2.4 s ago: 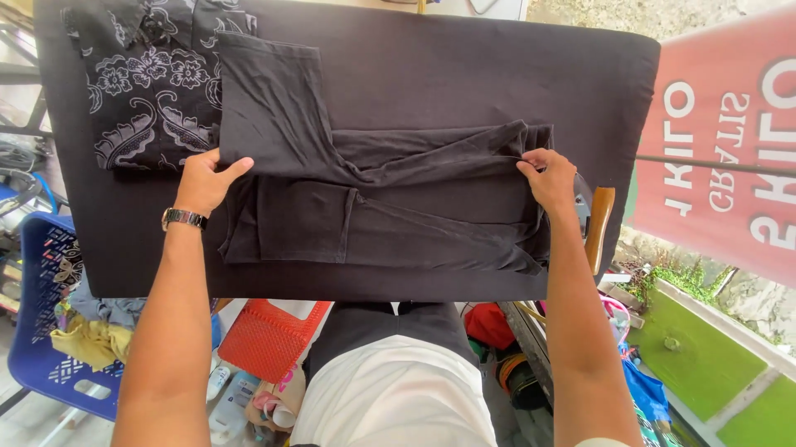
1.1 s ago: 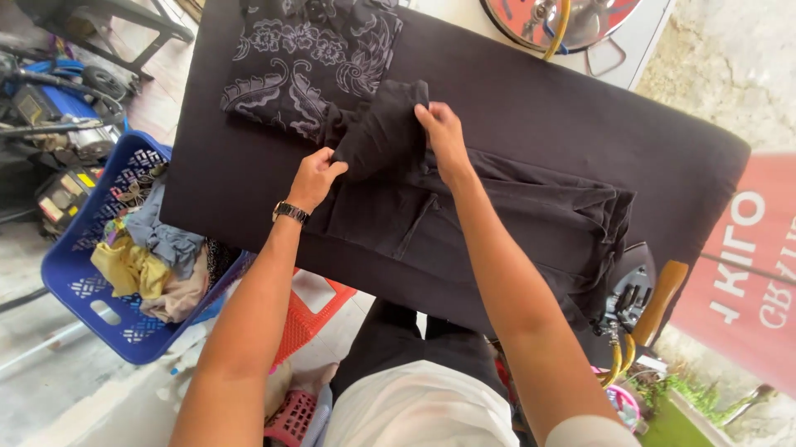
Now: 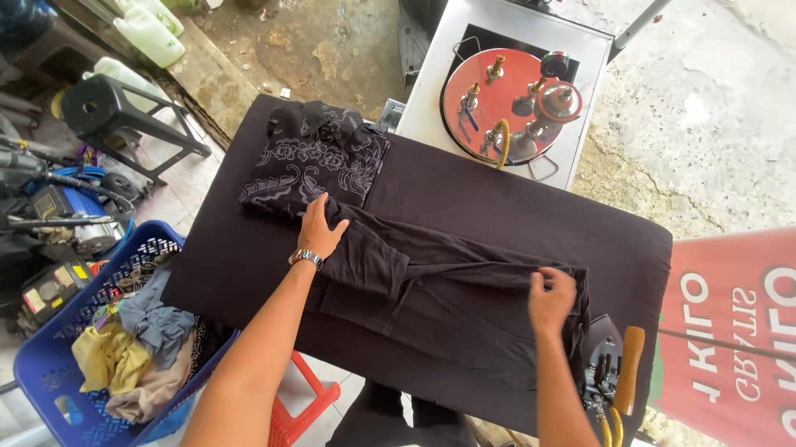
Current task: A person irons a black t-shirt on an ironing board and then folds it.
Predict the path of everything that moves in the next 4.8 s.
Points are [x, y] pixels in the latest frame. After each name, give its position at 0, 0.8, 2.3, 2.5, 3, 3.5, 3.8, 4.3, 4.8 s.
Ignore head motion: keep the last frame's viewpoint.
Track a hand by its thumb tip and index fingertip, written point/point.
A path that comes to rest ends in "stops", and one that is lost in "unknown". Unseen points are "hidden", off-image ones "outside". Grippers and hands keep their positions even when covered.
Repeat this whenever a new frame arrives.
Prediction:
black t-shirt: [442, 283] [439, 272] [435, 264] stops
steam iron with wooden handle: [609, 363] [609, 363] [636, 360] [593, 322] [515, 262] [533, 259] [533, 271] [458, 271] [511, 321]
left hand: [345, 219]/[326, 193] [342, 194]/[332, 184] [510, 281]/[517, 253] [497, 295]/[513, 285] [384, 248]/[374, 222] stops
right hand: [535, 271]/[541, 266] [576, 257]/[586, 253] [653, 357]/[662, 380] [609, 321]/[619, 336] [523, 247]/[529, 257] [542, 244]/[549, 253] [545, 255]/[550, 266] [452, 257]/[466, 261] [518, 314]/[525, 327]

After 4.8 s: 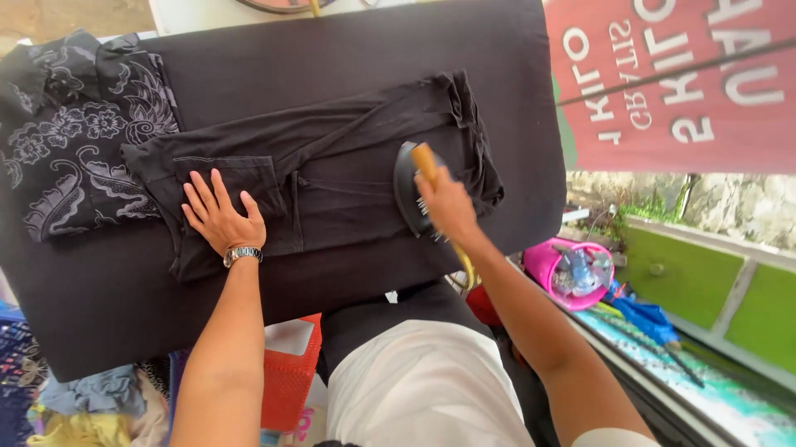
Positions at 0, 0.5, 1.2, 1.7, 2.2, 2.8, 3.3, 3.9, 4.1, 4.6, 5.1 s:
steam iron with wooden handle: [420, 186] [416, 191] [336, 233] [261, 196] [224, 199] [279, 153] [370, 150] [302, 211] [303, 212] [258, 214] [344, 225]
left hand: [245, 193]/[214, 170] [242, 200]/[214, 178] [212, 232]/[201, 212] [212, 231]/[186, 211] stops
right hand: [419, 179]/[434, 186] [415, 179]/[428, 188] [321, 230]/[341, 224] [240, 184]/[267, 183] [198, 188]/[226, 187] [256, 132]/[282, 137] [366, 127]/[380, 133] [284, 205]/[306, 201] [285, 206]/[307, 204] [227, 216]/[256, 204] [327, 219]/[354, 214]

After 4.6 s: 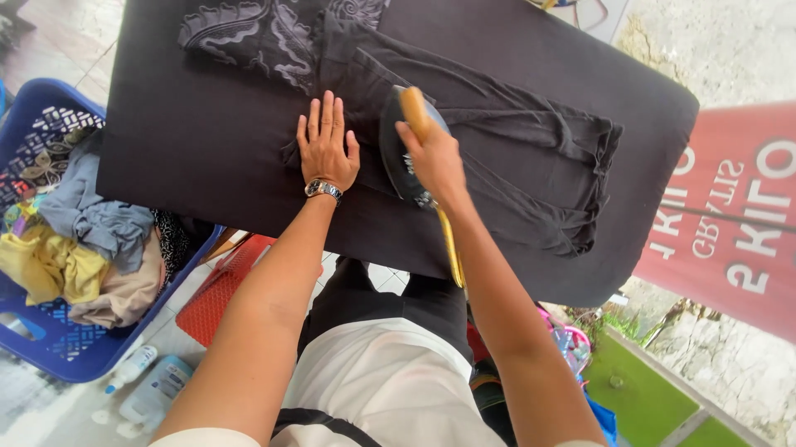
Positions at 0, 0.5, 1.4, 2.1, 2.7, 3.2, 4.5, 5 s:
steam iron with wooden handle: [410, 143] [474, 197] [574, 199] [625, 164] [598, 139] [593, 134] [446, 103] [570, 128]
left hand: [350, 132]/[340, 97] [351, 134]/[342, 100] [357, 136]/[339, 109] [356, 131]/[336, 103] [355, 130]/[334, 101] [353, 130]/[332, 100] [355, 136]/[320, 111] [356, 136]/[322, 110]
right hand: [396, 128]/[412, 133] [474, 182]/[485, 192] [586, 188]/[580, 200] [655, 154]/[642, 168] [628, 119]/[616, 131] [617, 110]/[612, 127] [444, 87]/[460, 98] [592, 111]/[588, 127]

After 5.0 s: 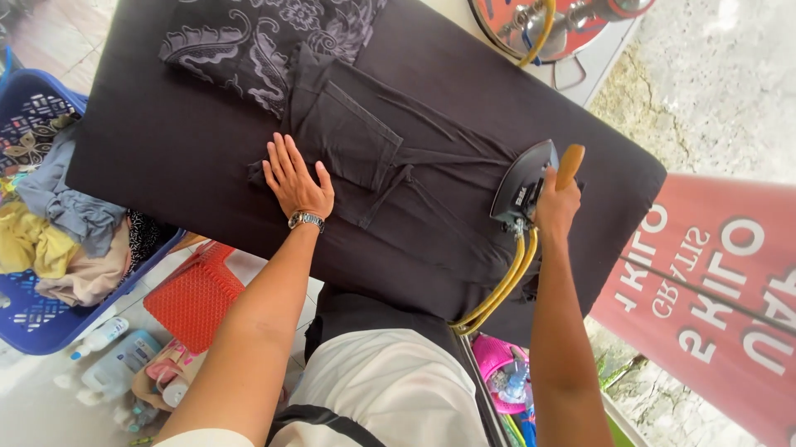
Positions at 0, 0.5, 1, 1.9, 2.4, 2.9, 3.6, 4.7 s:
black t-shirt: [408, 174] [408, 174] [408, 174] [434, 188] [426, 183] [421, 180] stops
steam iron with wooden handle: [530, 184] [450, 235] [525, 266] [345, 179] [326, 169] [323, 147] [363, 144] [584, 268]
left hand: [320, 163]/[289, 137] [323, 164]/[294, 137] [322, 162]/[296, 137] [288, 169]/[266, 166] [271, 164]/[261, 166] [266, 166]/[258, 170] [316, 140]/[328, 123] [364, 118]/[366, 86]
right hand: [551, 172]/[547, 185] [449, 232]/[460, 248] [535, 259]/[537, 270] [329, 163]/[351, 175] [306, 153]/[330, 167] [311, 130]/[331, 144] [355, 121]/[375, 136] [608, 259]/[598, 273]

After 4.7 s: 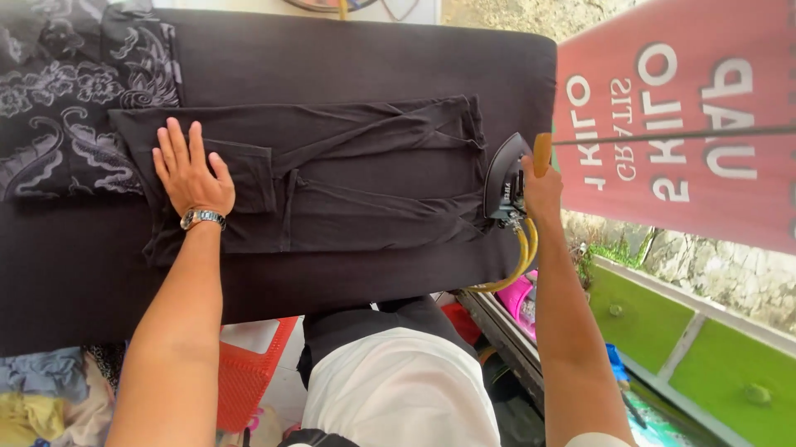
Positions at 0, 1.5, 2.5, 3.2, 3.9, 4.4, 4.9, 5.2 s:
black t-shirt: [311, 176] [367, 178] [324, 175] [305, 178] [336, 178] [342, 173] [331, 177] [321, 176]
steam iron with wooden handle: [512, 178] [529, 205] [538, 207] stops
left hand: [216, 152]/[196, 121] [444, 129]/[446, 121] [388, 102]/[405, 111] [405, 98]/[392, 95] [450, 110]/[427, 83] [423, 112]/[420, 101] [408, 103]/[410, 106] [424, 126]/[412, 125]
right hand: [528, 156]/[528, 174] [552, 203]/[537, 227] [458, 251]/[456, 254] [432, 229]/[440, 225] [471, 244]/[453, 257] [454, 242]/[452, 249] [448, 241]/[449, 259] [425, 244]/[435, 240]

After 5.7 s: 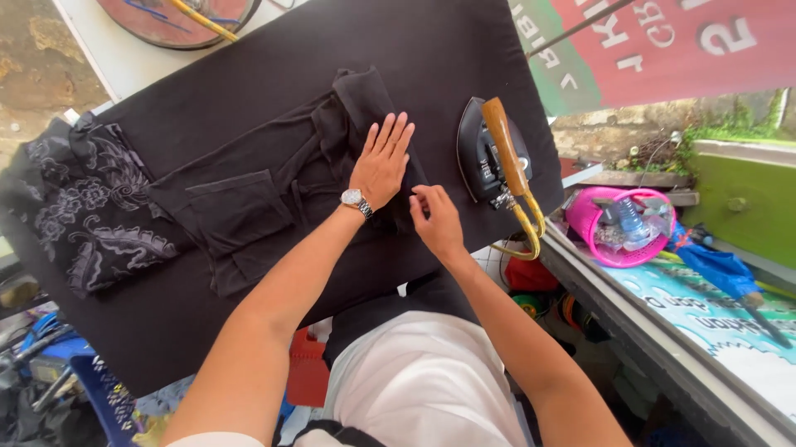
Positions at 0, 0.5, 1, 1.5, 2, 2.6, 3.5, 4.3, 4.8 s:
black t-shirt: [298, 180] [300, 180] [300, 180] [300, 180] [300, 180] [300, 180] [312, 174] [303, 167] [313, 159]
steam iron with wooden handle: [491, 150] [491, 150] [455, 144] [366, 96] [401, 180] [473, 156] stops
left hand: [402, 145]/[407, 115] [416, 172]/[409, 132] [398, 212]/[389, 180] [396, 215]/[381, 184] [362, 188]/[341, 160] [443, 209]/[448, 180] [429, 208]/[420, 201] [273, 255]/[273, 255] [276, 258]/[274, 258]
right hand: [414, 197]/[415, 192] [467, 166]/[473, 160] [454, 133]/[474, 145] [354, 69]/[377, 73] [389, 173]/[412, 171] [470, 139]/[487, 151] [366, 90]/[375, 87] [199, 158]/[208, 147] [345, 207]/[351, 194]

